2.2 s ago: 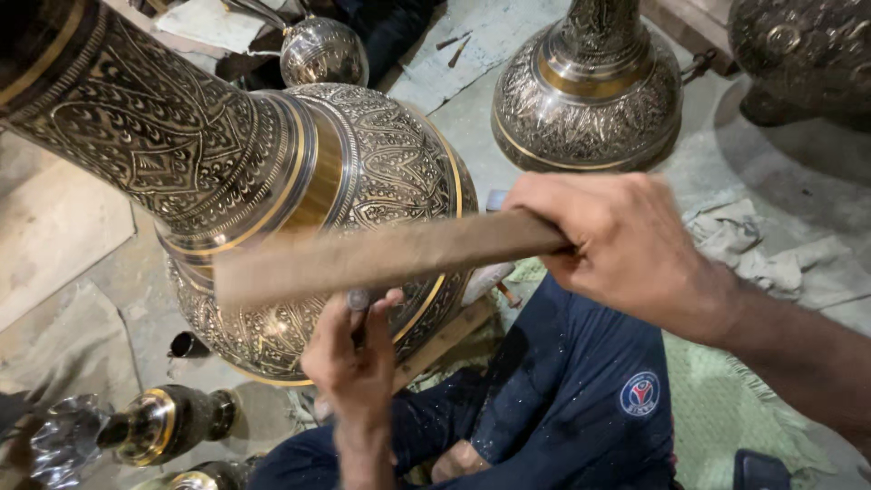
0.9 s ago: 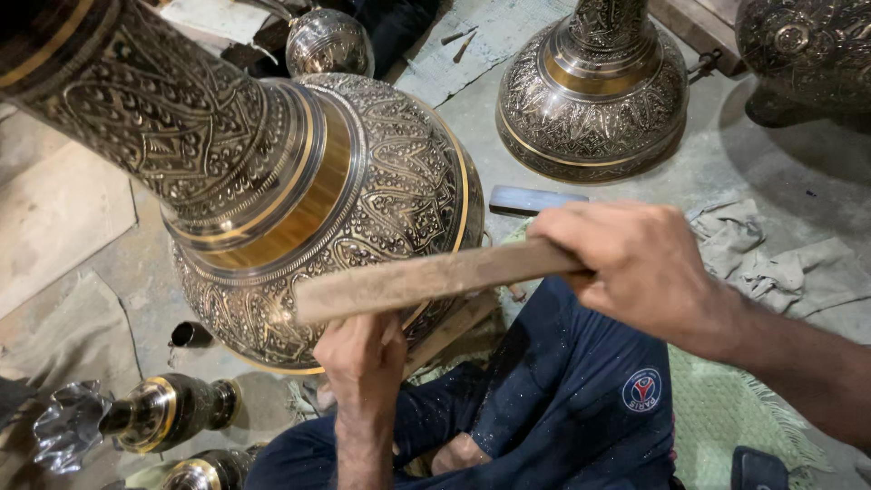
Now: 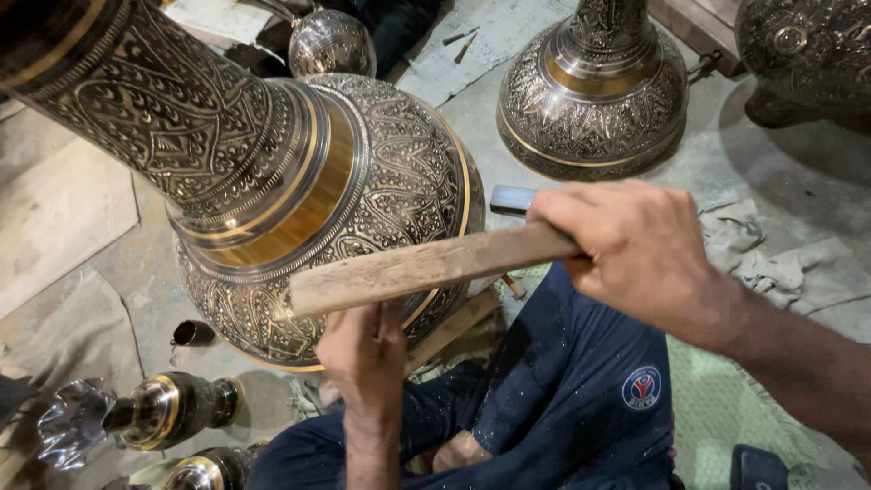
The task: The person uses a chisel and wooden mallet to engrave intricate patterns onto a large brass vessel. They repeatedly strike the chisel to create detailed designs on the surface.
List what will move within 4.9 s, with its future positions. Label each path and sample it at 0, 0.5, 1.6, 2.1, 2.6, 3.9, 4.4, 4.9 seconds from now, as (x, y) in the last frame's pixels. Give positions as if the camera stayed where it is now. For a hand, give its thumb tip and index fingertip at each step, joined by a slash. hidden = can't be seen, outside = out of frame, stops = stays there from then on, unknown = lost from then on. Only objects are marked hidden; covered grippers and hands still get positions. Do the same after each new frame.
flat wooden mallet stick: (442, 265) (444, 262) (460, 283) (446, 251) (420, 244) (446, 286) (514, 241) (609, 207)
metal chisel with red tip: (378, 321) hidden hidden hidden (386, 290) hidden (397, 283) (207, 367)
left hand: (390, 282)/(386, 282) (390, 291)/(387, 282) (389, 302)/(397, 271) (385, 283)/(380, 272) (385, 297)/(377, 280) (389, 311)/(398, 285) (388, 300)/(381, 274) (247, 350)/(205, 350)
right hand: (565, 232)/(546, 217) (548, 245)/(529, 224) (564, 237)/(544, 218) (563, 232)/(549, 218) (515, 248)/(503, 222) (557, 241)/(533, 222) (540, 242)/(521, 214) (577, 257)/(587, 239)

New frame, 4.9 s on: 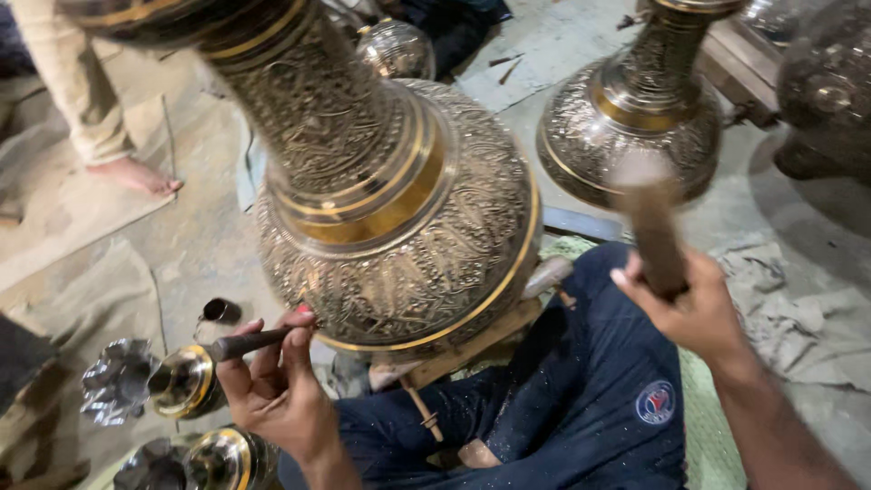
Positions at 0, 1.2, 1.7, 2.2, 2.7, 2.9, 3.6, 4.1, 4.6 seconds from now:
flat wooden mallet stick: (656, 234) (425, 315) (394, 381) (428, 348) (438, 332) (402, 388) (401, 392) (425, 404) (433, 394)
metal chisel with red tip: (259, 339) (385, 368) (389, 324) (389, 322) (400, 289) (379, 325) (383, 326) (392, 326) (394, 329)
left hand: (297, 328)/(259, 322) (400, 333)/(382, 322) (409, 314)/(396, 281) (425, 328)/(393, 293) (403, 326)/(387, 308) (399, 324)/(373, 304) (404, 320)/(380, 300) (416, 321)/(395, 298) (411, 319)/(404, 292)
right hand: (619, 279)/(630, 263) (594, 312)/(553, 252) (599, 302)/(584, 270) (589, 295)/(563, 263) (603, 283)/(592, 257) (578, 308)/(551, 267) (567, 320)/(540, 282) (590, 314)/(573, 292) (583, 299)/(568, 279)

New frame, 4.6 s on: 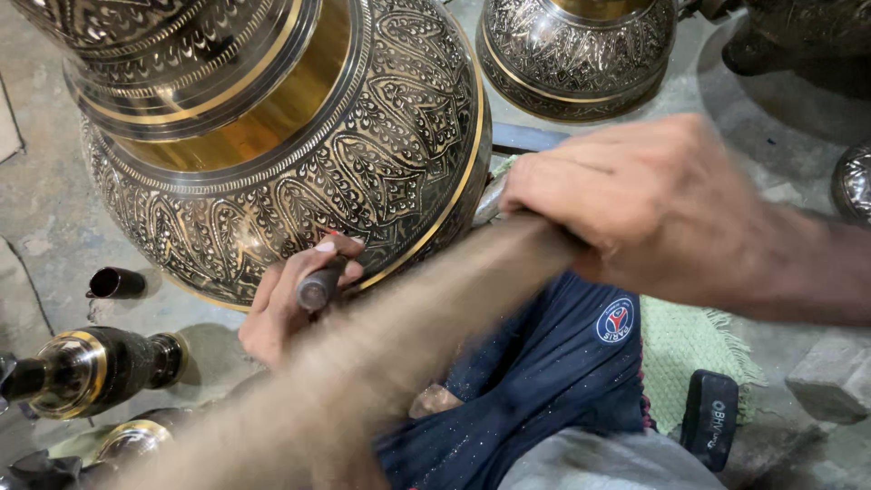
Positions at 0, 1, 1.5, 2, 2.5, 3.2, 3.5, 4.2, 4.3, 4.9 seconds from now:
flat wooden mallet stick: (374, 354) (325, 318) (309, 336) (369, 352) (341, 328) (295, 323) (333, 354) (337, 346) (355, 303) (342, 286)
metal chisel with red tip: (323, 282) (323, 265) (317, 275) (315, 281) (317, 271) (322, 239) (299, 282) (317, 281) (334, 241) (340, 244)
left hand: (344, 268)/(329, 235) (322, 276)/(304, 256) (340, 269)/(315, 250) (334, 270)/(315, 248) (354, 273)/(318, 249) (332, 287)/(322, 290) (311, 295)/(318, 279) (347, 270)/(318, 239) (352, 275)/(322, 246) (351, 284)/(332, 278)
right hand: (545, 221)/(528, 197) (517, 247)/(490, 211) (513, 231)/(505, 200) (507, 215)/(510, 197) (533, 224)/(523, 191) (503, 259)/(475, 211) (513, 231)/(504, 205) (497, 224)/(486, 190) (523, 239)/(506, 204) (511, 200)/(507, 170)

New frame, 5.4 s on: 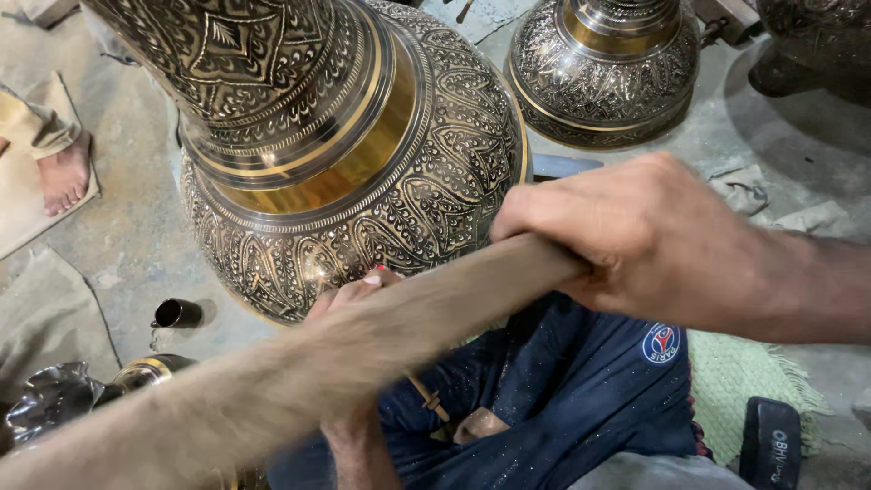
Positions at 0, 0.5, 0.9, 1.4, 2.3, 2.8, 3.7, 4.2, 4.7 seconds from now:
large engraved brass vase: (316, 144) (316, 144) (316, 144) (316, 144) (316, 144) (316, 144) (319, 123) (340, 135) (323, 118)
flat wooden mallet stick: (327, 361) (385, 343) (384, 364) (365, 353) (612, 232) (547, 402) hidden hidden hidden
metal chisel with red tip: (380, 271) (386, 272) (381, 304) (382, 267) (232, 365) (211, 342) (227, 259) (263, 320) (247, 299)
left hand: (394, 306)/(378, 281) (401, 295)/(389, 272) (404, 304)/(387, 272) (395, 303)/(390, 289) (260, 357)/(221, 353) (230, 340)/(206, 332) (202, 261)/(244, 254) (235, 327)/(277, 308) (219, 302)/(259, 277)
right hand: (552, 259)/(531, 231) (549, 256)/(529, 227) (524, 251)/(521, 226) (551, 248)/(544, 223) (602, 287)/(609, 275) (638, 353)/(617, 350) (541, 156)/(522, 157) (511, 124)/(497, 131) (522, 128)/(501, 124)

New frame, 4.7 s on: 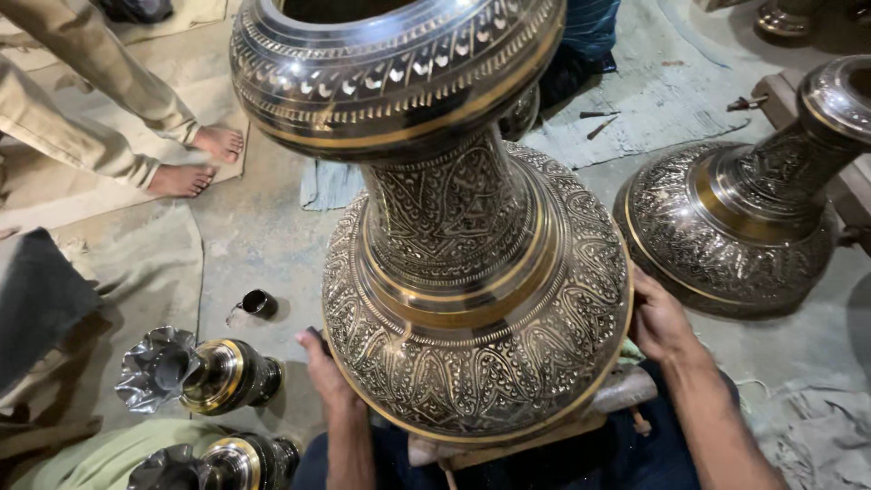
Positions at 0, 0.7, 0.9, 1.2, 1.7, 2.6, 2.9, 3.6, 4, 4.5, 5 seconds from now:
large engraved brass vase: (456, 238) (459, 248) (462, 256) (462, 246) stops
flat wooden mallet stick: hidden hidden outside outside outside (727, 429) (569, 483) (765, 387) (824, 362) (784, 396) (729, 448)
metal chisel with red tip: (318, 339) (330, 379) (294, 424) (291, 449) (358, 396) (405, 362) (381, 360) (475, 348) (616, 369) (602, 398) (559, 360)
left hand: (294, 337)/(333, 320) (308, 382)/(347, 374) (306, 412)/(303, 411) (304, 464)/(284, 431) (380, 410)/(345, 363) (429, 382)/(395, 330) (411, 379)/(372, 332) (496, 379)/(479, 323) (602, 390)/(619, 348) (569, 403)/(597, 375) (566, 406)/(582, 386)
right hand: (626, 265)/(604, 250) (611, 226)/(594, 223) (652, 270)/(653, 242) (666, 482)/(655, 462) outside outside/(742, 436) outside/(603, 486) (757, 462)/(730, 403) (796, 441)/(798, 387) (811, 425)/(803, 371) (787, 440)/(775, 387)

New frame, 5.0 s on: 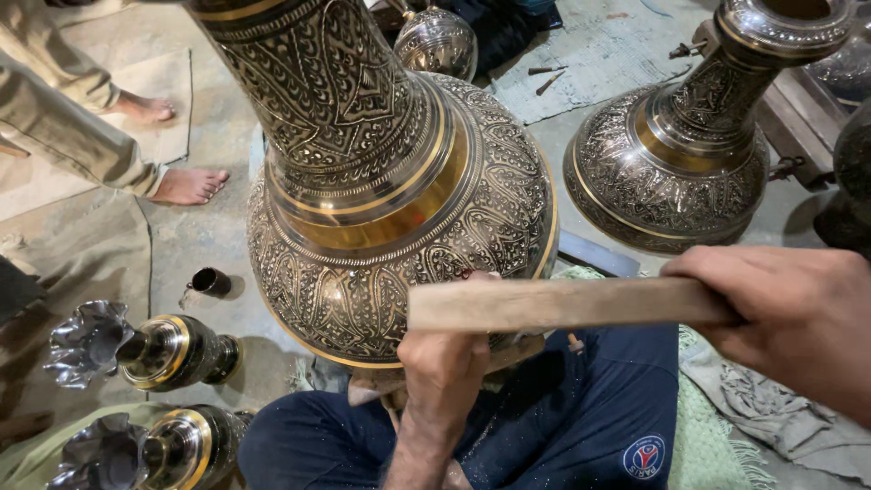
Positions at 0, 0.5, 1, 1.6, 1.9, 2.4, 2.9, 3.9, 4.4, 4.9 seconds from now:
flat wooden mallet stick: (572, 304) (569, 297) (556, 298) (528, 276) (495, 304) (454, 344) (477, 365) (510, 300) (497, 316) (500, 293)
metal chisel with red tip: (467, 274) hidden hidden (462, 313) (437, 342) (447, 324) (456, 306) hidden hidden (456, 330)
left hand: (478, 317)/(485, 293) (482, 324)/(480, 301) (488, 319)/(483, 276) (464, 311)/(464, 297) (452, 308)/(450, 295) (479, 329)/(464, 316) (471, 331)/(455, 301) (451, 320)/(454, 300) (456, 320)/(454, 314) (454, 324)/(454, 315)
right hand: (675, 329)/(662, 281) (685, 330)/(668, 279) (666, 320)/(653, 280) (664, 306)/(662, 273) (636, 307)/(640, 278) (622, 343)/(617, 304) (638, 312)/(636, 291) (643, 283)/(636, 278) (649, 294)/(644, 280) (628, 331)/(625, 297)

